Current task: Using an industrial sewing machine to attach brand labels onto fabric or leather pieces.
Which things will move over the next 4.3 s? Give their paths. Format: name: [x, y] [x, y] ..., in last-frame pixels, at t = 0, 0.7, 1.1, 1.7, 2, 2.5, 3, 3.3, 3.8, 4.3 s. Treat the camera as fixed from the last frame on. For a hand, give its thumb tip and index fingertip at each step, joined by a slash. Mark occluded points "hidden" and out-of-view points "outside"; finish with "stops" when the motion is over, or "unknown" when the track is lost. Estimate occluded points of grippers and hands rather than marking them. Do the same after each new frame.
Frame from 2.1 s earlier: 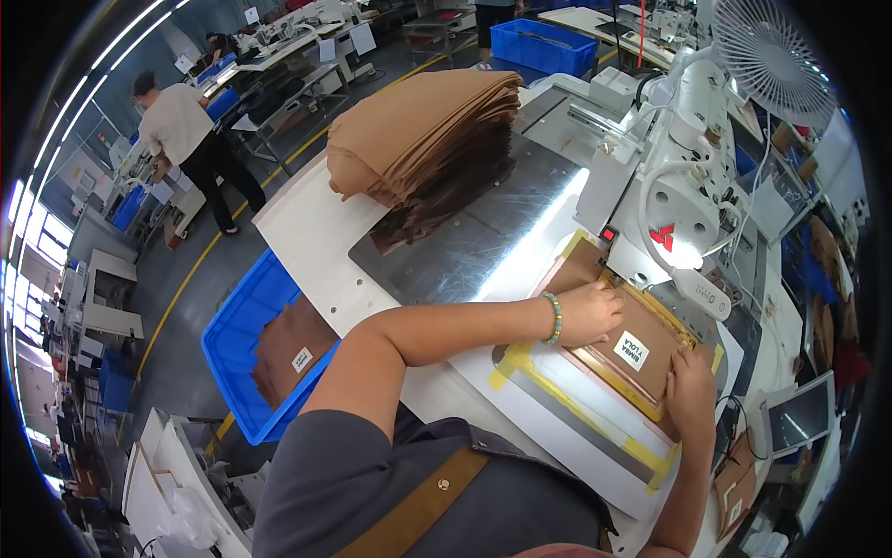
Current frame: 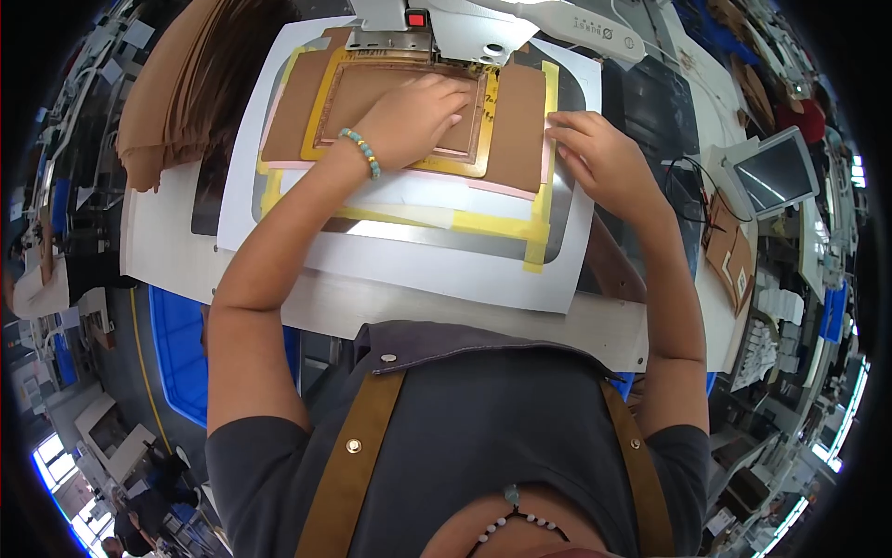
brown fabric panel with labelled pocket: [401, 114] [336, 107] [337, 98] [346, 100] [310, 93] [292, 68] [315, 53] [334, 52] [348, 57] [389, 62]
left hand: [452, 116]/[467, 96] [412, 167]/[433, 134] [409, 169]/[434, 144] [379, 150]/[406, 135] [358, 137]/[387, 127] [368, 119]/[394, 113] [372, 82]/[396, 72] [373, 74]/[376, 65] [255, 61]/[253, 46] [276, 65]/[281, 48]
right hand: [569, 149]/[554, 134] [463, 146]/[442, 119] [458, 169]/[433, 141] [437, 168]/[417, 152] [414, 164]/[393, 146] [409, 142]/[390, 122] [447, 96]/[435, 82] [466, 87]/[460, 77] [462, 96]/[460, 83] [361, 148]/[350, 131]

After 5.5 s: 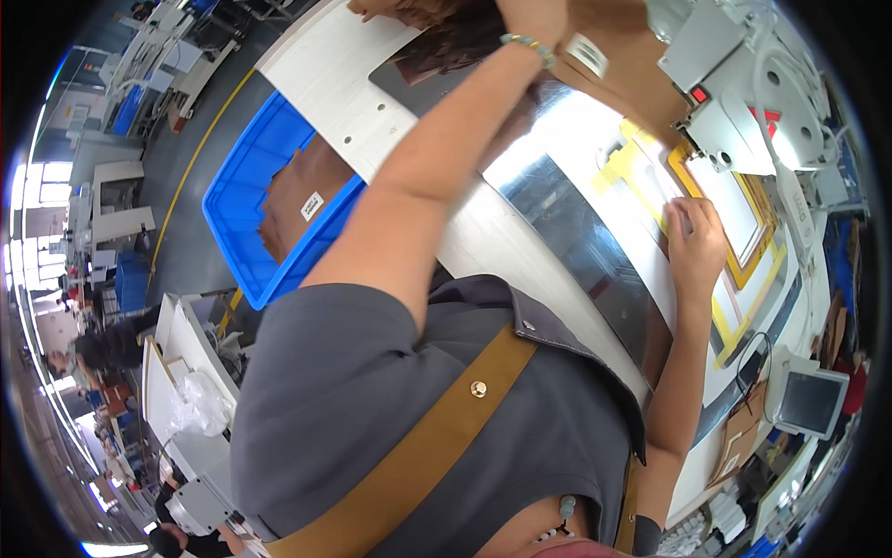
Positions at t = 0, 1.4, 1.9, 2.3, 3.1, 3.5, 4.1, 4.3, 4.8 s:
brown fabric panel with labelled pocket: [613, 63] [291, 178] stops
thin white backing strip: hidden hidden [659, 197] [665, 200] [688, 209] [703, 181] [724, 190] [723, 201] [726, 200]
left hand: outside [292, 71]/[283, 67] [642, 189]/[656, 167] [648, 186]/[660, 179] [646, 212]/[668, 191] [644, 193]/[660, 157] [647, 191]/[661, 154] [645, 187]/[659, 151] [640, 181]/[657, 153]
right hand: [673, 208]/[679, 205] [679, 207]/[686, 208] [669, 214]/[673, 216] [675, 215]/[676, 213] [693, 213]/[687, 206] [705, 190]/[702, 189] [731, 198]/[732, 192] [735, 247]/[735, 243] [733, 257]/[731, 255]

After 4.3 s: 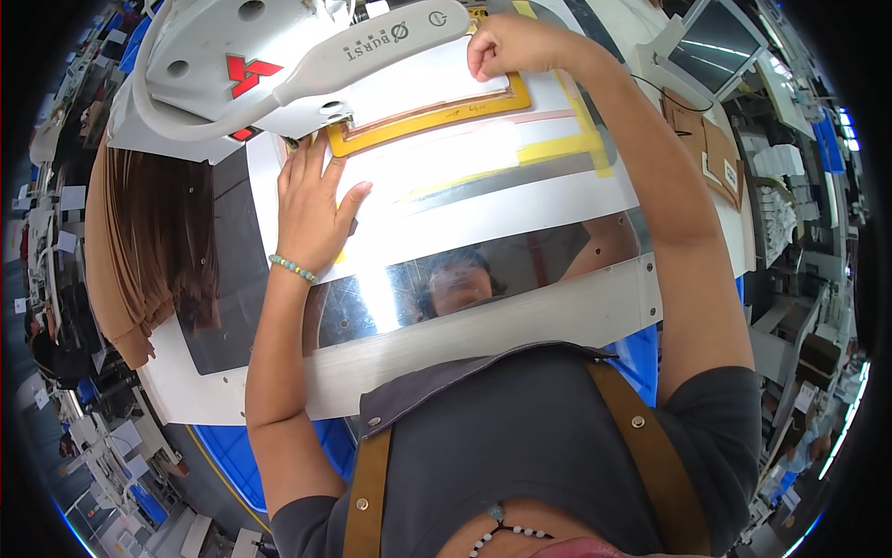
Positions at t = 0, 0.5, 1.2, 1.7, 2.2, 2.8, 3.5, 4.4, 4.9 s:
brown fabric panel: hidden hidden hidden hidden [100, 246] [88, 272] [236, 242] [423, 86] [431, 82]
thin white backing strip: [418, 84] [415, 84] [415, 86] hidden hidden [400, 102] [400, 102] hidden hidden
left hand: [368, 184]/[341, 143] [362, 183]/[343, 145] [370, 179]/[346, 144] [357, 173]/[338, 149] [123, 205]/[116, 206] [95, 205]/[92, 191] [253, 332]/[246, 318] [305, 173]/[318, 149] [295, 187]/[306, 166]
right hand: [486, 77]/[482, 76] [496, 85]/[493, 88] [504, 78]/[510, 81] [428, 94]/[381, 100] [478, 58]/[461, 49] [496, 51]/[482, 44] [360, 200]/[349, 195] [579, 113]/[575, 110] [569, 123]/[559, 110]

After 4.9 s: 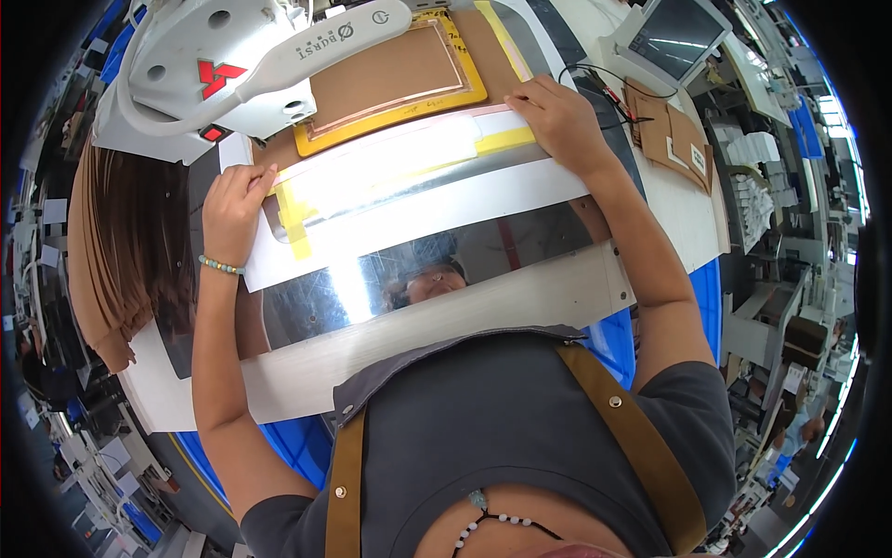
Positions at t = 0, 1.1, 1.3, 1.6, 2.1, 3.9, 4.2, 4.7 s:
brown fabric panel: [387, 81] [364, 93] [371, 87] [397, 85] stops
small brown pocket piece with white label: [672, 139] [672, 139] [672, 139] [672, 139] [681, 143] [377, 79] [378, 77] [381, 69]
left hand: [263, 188]/[273, 167] [300, 201]/[283, 169] [299, 200]/[282, 167] [282, 206]/[271, 172] [279, 200]/[272, 168] [291, 107]/[303, 80] [296, 98]/[306, 83] [291, 94]/[299, 70]
right hand: [526, 113]/[514, 101] [524, 125]/[523, 93] [526, 126]/[525, 95] [508, 128]/[514, 100] [689, 147]/[691, 141] [349, 113]/[328, 119] stops

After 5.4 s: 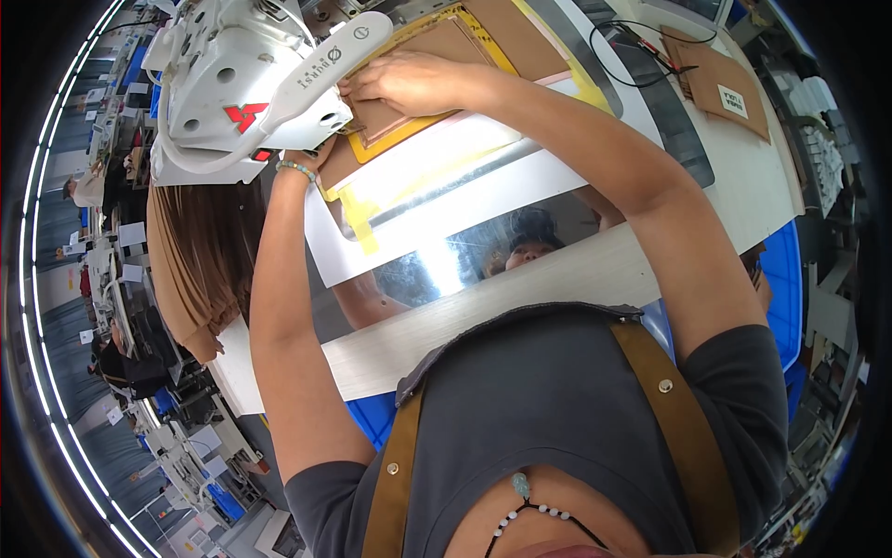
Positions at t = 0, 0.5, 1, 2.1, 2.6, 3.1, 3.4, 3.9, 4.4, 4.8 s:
brown fabric panel: [429, 81] [429, 81] [429, 81] [446, 131] [435, 138] [410, 153] [389, 163] [360, 183] [341, 194] [336, 198]
small brown pocket piece with white label: [421, 73] [429, 108] [444, 133] [449, 129] [438, 134] [412, 147] [392, 158] [362, 176] [340, 189] [339, 191]
left hand: [340, 110]/[343, 94] [311, 153]/[314, 144] [345, 173]/[349, 163] [440, 157]/[435, 124] [436, 160]/[423, 126] [449, 158]/[434, 121] [440, 158]/[420, 126] [418, 157]/[403, 128] [383, 167]/[378, 142] [373, 215]/[376, 184]
right hand: [386, 102]/[367, 107] [397, 110]/[372, 118] [425, 118]/[406, 120] [514, 92]/[494, 77] [514, 85]/[487, 78] [488, 97]/[462, 91] [471, 109]/[443, 102] [448, 120]/[422, 116] [474, 131]/[456, 127] [422, 161]/[389, 163]

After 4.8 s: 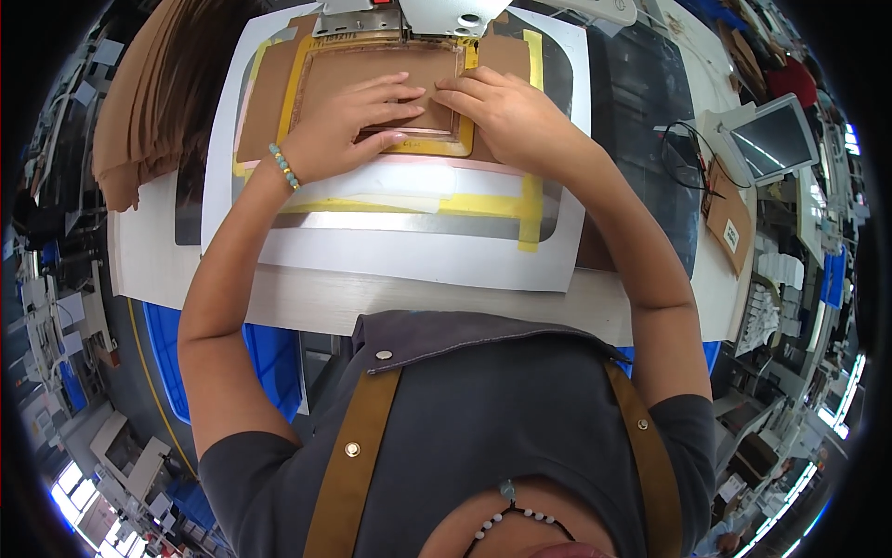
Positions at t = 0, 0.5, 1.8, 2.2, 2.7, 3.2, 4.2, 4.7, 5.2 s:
brown fabric panel: [383, 95] [382, 95] [389, 43] [391, 42] [387, 42] [443, 45] [325, 55] [212, 307] [228, 334]
small brown pocket piece with white label: [379, 92] [378, 92] [388, 39] [384, 39] [384, 39] [443, 41] [303, 60] [210, 328] [245, 358]
left hand: [395, 136]/[419, 109] [403, 155]/[432, 122] [417, 75]/[434, 59] [298, 38]/[305, 25] [281, 59]/[275, 37] [330, 41]/[331, 30] [199, 78]/[200, 69] [214, 379]/[199, 372] [183, 329]/[168, 329]
right hand: [478, 117]/[447, 98] [476, 117]/[447, 96] [540, 91]/[526, 72] [530, 95]/[517, 81] [450, 132]/[428, 107] [458, 133]/[448, 119] [613, 93]/[609, 86] [621, 65]/[614, 59] [604, 59]/[598, 51]

